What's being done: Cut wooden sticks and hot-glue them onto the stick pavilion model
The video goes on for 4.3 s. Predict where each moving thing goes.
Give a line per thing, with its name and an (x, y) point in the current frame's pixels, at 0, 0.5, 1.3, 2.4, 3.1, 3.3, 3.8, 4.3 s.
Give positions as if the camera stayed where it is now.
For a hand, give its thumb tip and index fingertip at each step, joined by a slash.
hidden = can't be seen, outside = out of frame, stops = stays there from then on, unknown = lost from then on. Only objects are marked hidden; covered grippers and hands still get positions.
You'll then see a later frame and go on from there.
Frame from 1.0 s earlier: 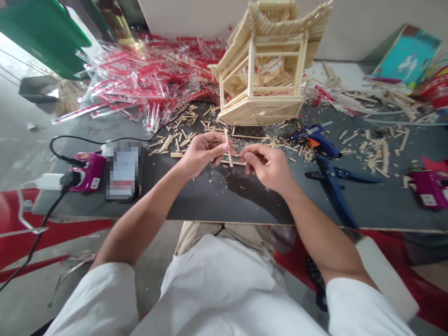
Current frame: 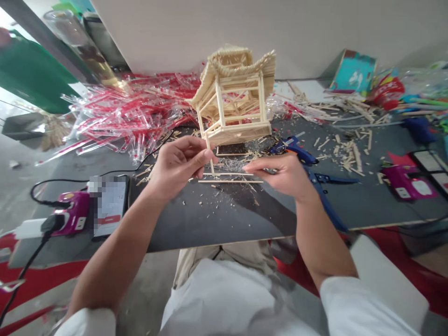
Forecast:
blue hot glue gun: (294, 149) (294, 149) (294, 149) (297, 132) (324, 44) (294, 60) (279, 68) (277, 69)
small joined wooden stick piece: (211, 157) (200, 54) (186, 65) (199, 75) (191, 72) (189, 72) (190, 75) hidden
short wooden stick: (257, 163) (290, 143) (313, 87) hidden (305, 66) (279, 81) (269, 87) (265, 89)
left hand: (215, 152)/(210, 151) (200, 76)/(198, 62) (186, 84)/(183, 66) (199, 84)/(194, 87) (187, 83)/(187, 83) (188, 84)/(185, 85) (186, 90)/(183, 87) unknown
right hand: (250, 173)/(247, 172) (299, 134)/(298, 134) (328, 69)/(313, 82) (297, 145)/(308, 144) (303, 80)/(317, 47) (286, 90)/(293, 54) (272, 89)/(279, 60) (276, 91)/(278, 63)

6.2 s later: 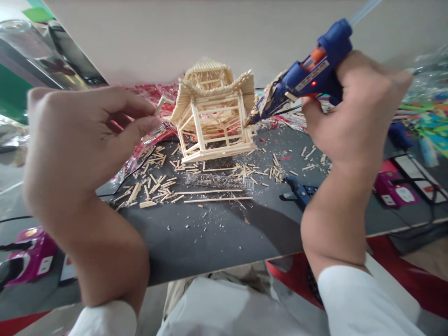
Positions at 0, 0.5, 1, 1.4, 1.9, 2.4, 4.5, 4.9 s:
blue hot glue gun: (308, 75) (339, 66) (294, 147) hidden hidden hidden hidden hidden
small joined wooden stick piece: hidden (188, 103) (209, 117) (222, 124) (218, 122) (217, 128) (220, 128) (221, 127)
right hand: (309, 98)/(309, 64) (317, 100)/(331, 82) (296, 106)/(295, 99) (236, 120)/(224, 123) (253, 119)/(247, 121) (243, 124)/(240, 126) (245, 125)/(244, 130) (245, 125)/(245, 129)

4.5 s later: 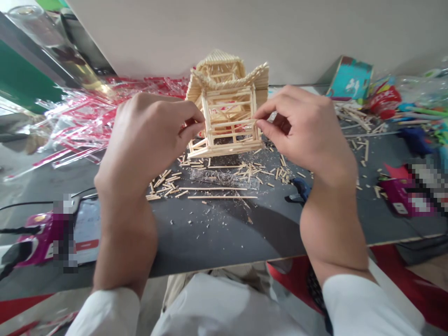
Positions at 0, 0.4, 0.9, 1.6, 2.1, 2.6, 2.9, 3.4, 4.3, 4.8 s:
small joined wooden stick piece: (230, 123) (231, 122) (233, 122) (237, 112) (237, 107) (239, 104) (241, 104) (241, 104) (235, 106) (233, 128)
left hand: (204, 126)/(206, 129) (208, 132)/(212, 128) (214, 133)/(209, 128) (230, 119)/(228, 111) (230, 109)/(232, 114) (230, 106)/(234, 108) (230, 105)/(234, 108) (228, 104)/(235, 109) (232, 116)/(234, 114) (235, 129)/(225, 130)
right hand: (257, 121)/(256, 126) (257, 121)/(256, 125) (252, 121)/(256, 121) (243, 119)/(245, 118) (244, 113)/(244, 117) (244, 113)/(245, 117) (247, 111)/(245, 116) (247, 111)/(247, 116) (245, 112)/(242, 118) (245, 133)/(240, 136)

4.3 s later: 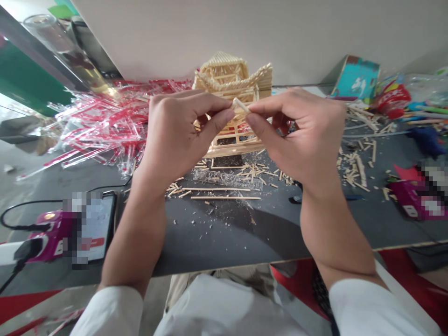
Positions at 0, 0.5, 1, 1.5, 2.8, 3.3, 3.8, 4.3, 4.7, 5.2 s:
small joined wooden stick piece: (239, 106) (238, 132) (208, 207) (204, 200) (209, 227) (209, 227) (209, 227) (209, 227) (209, 227) (210, 211)
long thin wooden stick: (225, 198) (225, 198) (225, 198) (225, 198) (225, 198) (225, 198) (225, 198) (225, 198) (225, 198) (231, 207)
long thin wooden stick: (217, 189) (217, 189) (217, 189) (217, 189) (217, 189) (217, 189) (217, 189) (217, 189) (217, 189) (227, 197)
left hand: (236, 117)/(238, 114) (239, 130)/(229, 131) (207, 196)/(215, 191) (202, 187)/(208, 185) (217, 206)/(210, 201) (205, 193)/(211, 195) (184, 174)/(184, 178) (202, 186)/(200, 189) (199, 186)/(204, 180) (211, 194)/(215, 193)
right hand: (249, 113)/(246, 118) (248, 134)/(244, 136) (222, 201)/(219, 201) (213, 198)/(215, 198) (207, 206)/(210, 202) (210, 202)/(213, 196) (223, 185)/(225, 184) (234, 174)/(236, 175) (234, 173)/(239, 175) (232, 176)/(235, 178)

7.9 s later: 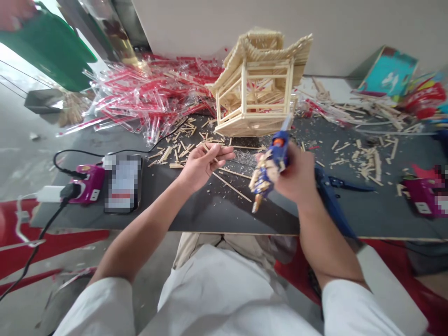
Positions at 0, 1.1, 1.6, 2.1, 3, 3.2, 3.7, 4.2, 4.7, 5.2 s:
blue hot glue gun: hidden (245, 169) (248, 164) (285, 149) (264, 163) (262, 167) (254, 179) (258, 180) (275, 154) (285, 140)
small joined wooden stick piece: (209, 154) (220, 157) (224, 158) (228, 159) (234, 166) (235, 173) (236, 174) (238, 174) (227, 153) (229, 155)
left hand: (222, 145)/(218, 151) (222, 145)/(217, 148) (225, 163)/(227, 161) (223, 160)/(225, 161) (229, 166)/(233, 166) (231, 166)/(233, 167) (229, 169)/(231, 173) (231, 169)/(232, 173) (212, 150)/(219, 154) (217, 153)/(222, 155)

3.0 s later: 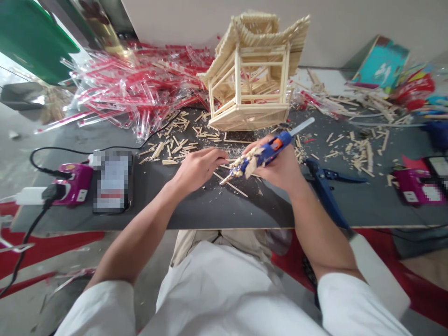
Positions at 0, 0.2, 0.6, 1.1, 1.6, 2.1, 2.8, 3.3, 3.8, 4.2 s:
blue hot glue gun: (260, 157) (258, 161) (250, 173) (254, 174) (270, 147) (280, 132) (273, 131) (274, 131) (276, 131) (283, 131)
small joined wooden stick piece: (230, 161) (231, 167) (232, 169) (233, 169) (221, 147) (224, 149) (228, 151) stops
left hand: (224, 161)/(229, 161) (226, 160)/(229, 162) (225, 163)/(227, 168) (227, 164)/(228, 168) (206, 145)/(213, 148) (211, 147)/(217, 149) stops

